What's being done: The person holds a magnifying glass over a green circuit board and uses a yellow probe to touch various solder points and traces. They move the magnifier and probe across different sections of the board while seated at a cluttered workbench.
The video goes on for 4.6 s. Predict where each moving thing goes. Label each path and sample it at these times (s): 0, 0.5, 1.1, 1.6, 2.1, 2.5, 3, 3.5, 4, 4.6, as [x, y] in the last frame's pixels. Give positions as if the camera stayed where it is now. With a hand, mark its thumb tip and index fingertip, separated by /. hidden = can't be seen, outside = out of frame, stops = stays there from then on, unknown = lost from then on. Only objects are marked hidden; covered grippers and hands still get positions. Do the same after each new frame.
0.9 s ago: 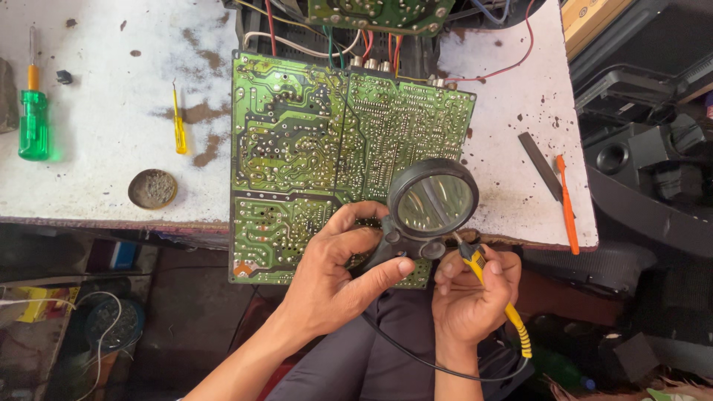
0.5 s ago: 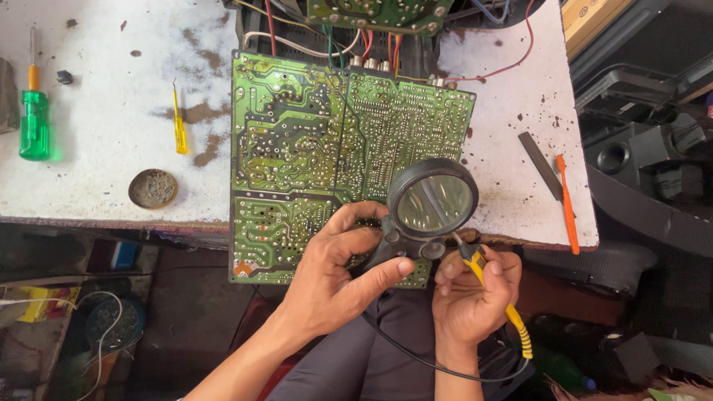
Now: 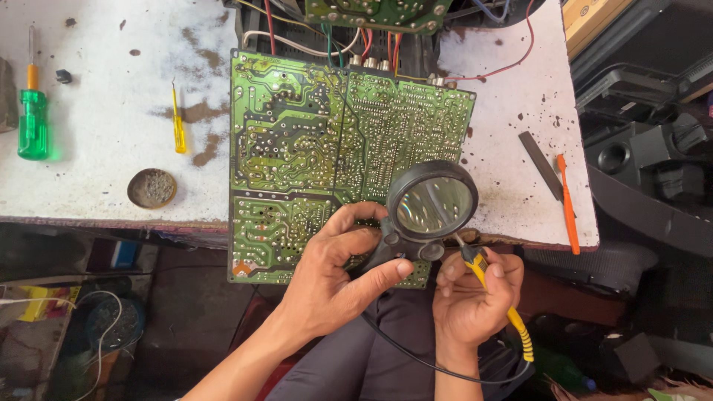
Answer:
black magnifying glass: [420, 221] [419, 221] [419, 221] [420, 222] [418, 228] [417, 228] [419, 229] [318, 289] [174, 282] [98, 272]
yellow soldering iron probe: [478, 266] [477, 267] [476, 267] [476, 268] [477, 270] [475, 268] [481, 272] [379, 312] [233, 342] [160, 348]
left hand: [405, 272]/[390, 253] [406, 273]/[388, 255] [404, 272]/[390, 253] [405, 273]/[390, 252] [403, 279]/[391, 254] [404, 280]/[389, 257] [407, 279]/[394, 255] [348, 347]/[342, 314] [248, 333]/[227, 305] [187, 312]/[170, 294]
right hand: [500, 266]/[488, 258] [497, 267]/[485, 257] [499, 266]/[486, 257] [498, 266]/[485, 256] [498, 271]/[485, 259] [497, 268]/[485, 257] [503, 271]/[488, 259] [353, 321]/[376, 310] [234, 336]/[253, 288] [192, 331]/[186, 284]

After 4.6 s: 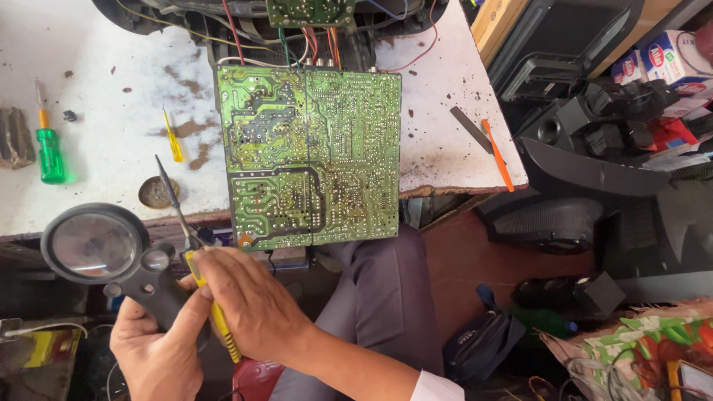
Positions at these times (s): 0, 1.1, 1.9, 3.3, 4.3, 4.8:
black magnifying glass: [123, 264] outside hidden [274, 171] [276, 167] [277, 162]
yellow soldering iron probe: [197, 265] outside hidden outside stops
orange toothbrush: [498, 155] hidden [501, 150] [367, 165] [381, 170] [360, 189]
left hand: [201, 292]/[184, 279] outside unknown
right hand: [210, 297]/[201, 251] [415, 221]/[414, 217] [505, 160]/[511, 154] [381, 166]/[386, 176] [383, 182]/[385, 185] [373, 191]/[376, 199]

